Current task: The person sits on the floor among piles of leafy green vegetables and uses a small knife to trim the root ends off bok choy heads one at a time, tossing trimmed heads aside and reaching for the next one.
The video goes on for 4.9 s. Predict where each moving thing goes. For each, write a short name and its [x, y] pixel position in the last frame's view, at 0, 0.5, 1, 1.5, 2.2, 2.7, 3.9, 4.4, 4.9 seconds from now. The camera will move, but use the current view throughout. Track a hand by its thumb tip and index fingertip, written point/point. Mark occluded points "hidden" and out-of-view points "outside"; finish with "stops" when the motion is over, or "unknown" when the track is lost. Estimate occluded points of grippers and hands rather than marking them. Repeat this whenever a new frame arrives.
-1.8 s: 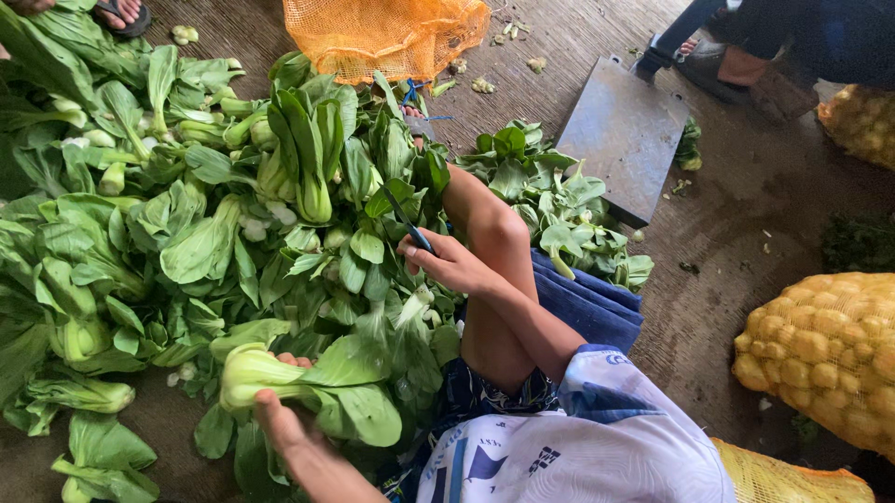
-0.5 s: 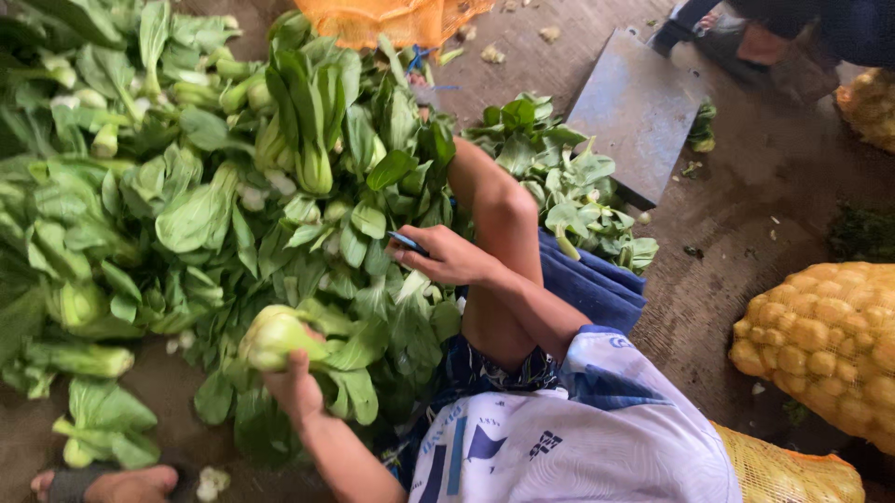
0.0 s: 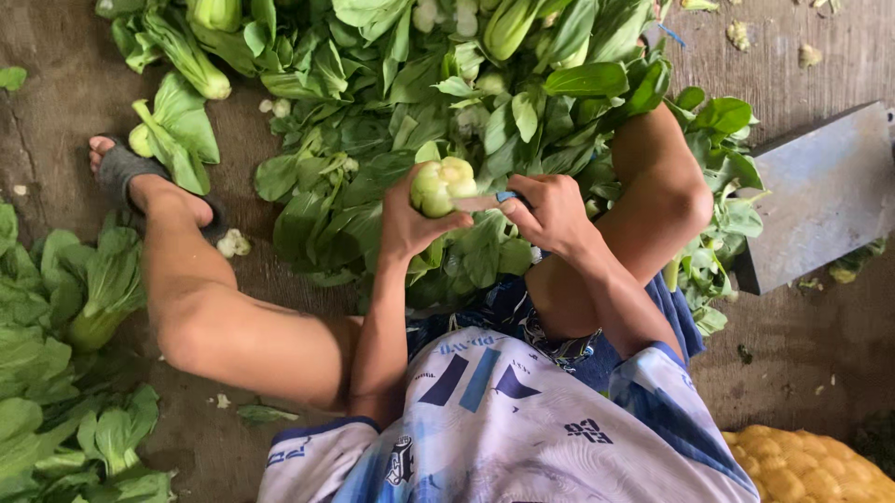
small knife with blue handle: [498, 200] [481, 205] [483, 195] [486, 186] [691, 123] [708, 147] [482, 168] [460, 177] [535, 120]
bok choy head: [443, 189] [448, 199] [432, 205] [447, 221] [609, 196] [634, 212] [484, 194] [473, 195] [514, 140]
bok choy head: [310, 73] [310, 73] [310, 73] [310, 73] [310, 73] [310, 73] [394, 156] [423, 170] [434, 185]
left hand: [468, 221]/[447, 168] [471, 235]/[450, 187] [435, 252]/[447, 196] [453, 257]/[454, 211] [424, 182]/[408, 175] [269, 69]/[285, 88] [441, 191]/[384, 117] [459, 198]/[406, 145] [461, 219]/[428, 158]
right hand: [498, 205]/[512, 194] [481, 211]/[508, 202] [539, 152]/[540, 177] [491, 190]/[516, 189] [695, 190]/[678, 141] [727, 229]/[665, 169] [483, 214]/[478, 153] [463, 208]/[456, 151] [501, 171]/[517, 102]

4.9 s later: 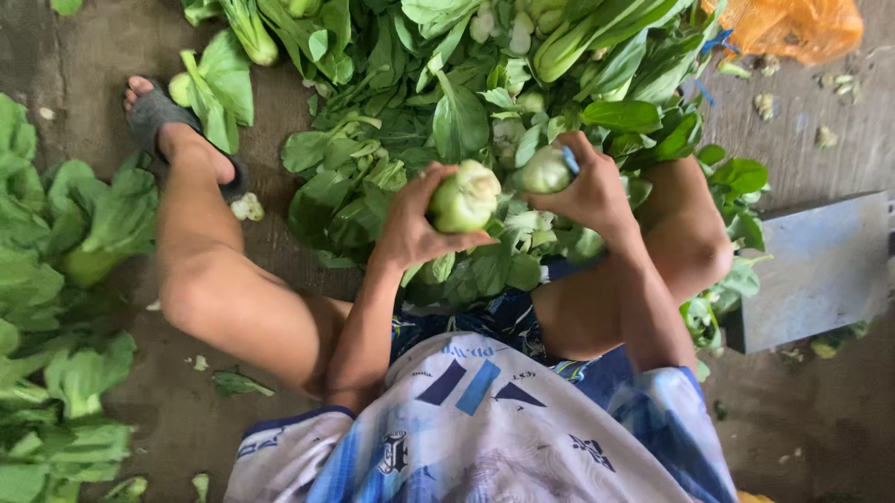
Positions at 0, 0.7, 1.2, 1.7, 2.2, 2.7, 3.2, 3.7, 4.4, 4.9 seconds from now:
small knife with blue handle: [569, 159] [547, 173] [591, 166] [606, 162] [538, 176] [583, 176] [552, 175] [559, 173] [555, 101] [655, 81]
bok choy head: [545, 173] [513, 243] [546, 232] [554, 237] [498, 239] [540, 239] [508, 234] [518, 233] [515, 173] [108, 137]
bok choy head: [464, 198] [453, 204] [392, 132] [411, 157] [446, 173] [413, 167] [448, 190] [442, 188] [500, 185] [98, 247]
left hand: [486, 237]/[465, 173] [448, 164]/[375, 122] [421, 170]/[378, 126] [417, 174]/[408, 133] [473, 198]/[434, 148] [441, 203]/[392, 145] [476, 233]/[425, 172] [469, 234]/[417, 163] [484, 129]/[508, 106] outside
right hand: [527, 199]/[556, 139] [524, 248]/[499, 190] [561, 239]/[535, 178] [578, 249]/[542, 180] [505, 243]/[486, 185] [554, 250]/[524, 186] [523, 240]/[501, 182] [535, 243]/[501, 184] [525, 135]/[521, 112] [655, 66]/[633, 83]

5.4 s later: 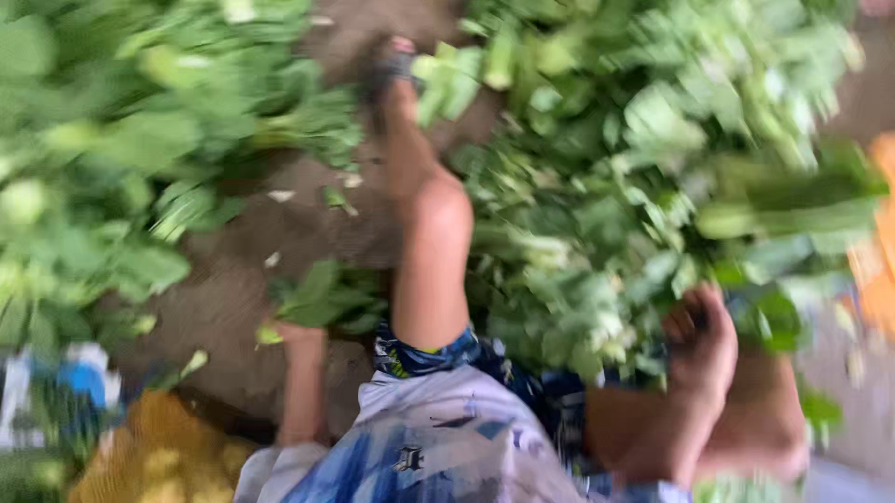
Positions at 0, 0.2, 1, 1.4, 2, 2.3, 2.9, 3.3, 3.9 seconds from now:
small knife with blue handle: [757, 312] [739, 315] [812, 488] outside [807, 502] [796, 489] [787, 439] [658, 351] [622, 344]
bok choy head: hidden hidden hidden [673, 332] [653, 322] [548, 256] [562, 263] [622, 292] [610, 313]
left hand: [307, 255]/[332, 257] [292, 233]/[300, 233] [639, 348]/[708, 304] [622, 363]/[673, 300] [627, 308]/[648, 301] [529, 250]/[527, 224] [571, 305]/[586, 250] [619, 335]/[630, 268] [606, 343]/[618, 294]
right hand: [706, 293]/[708, 305] [721, 314]/[706, 311] [802, 483]/[782, 460] [799, 500]/[779, 478] [787, 497]/[767, 474] [781, 489]/[760, 470] [764, 431]/[750, 401] [663, 358]/[661, 364] [653, 346]/[637, 355]

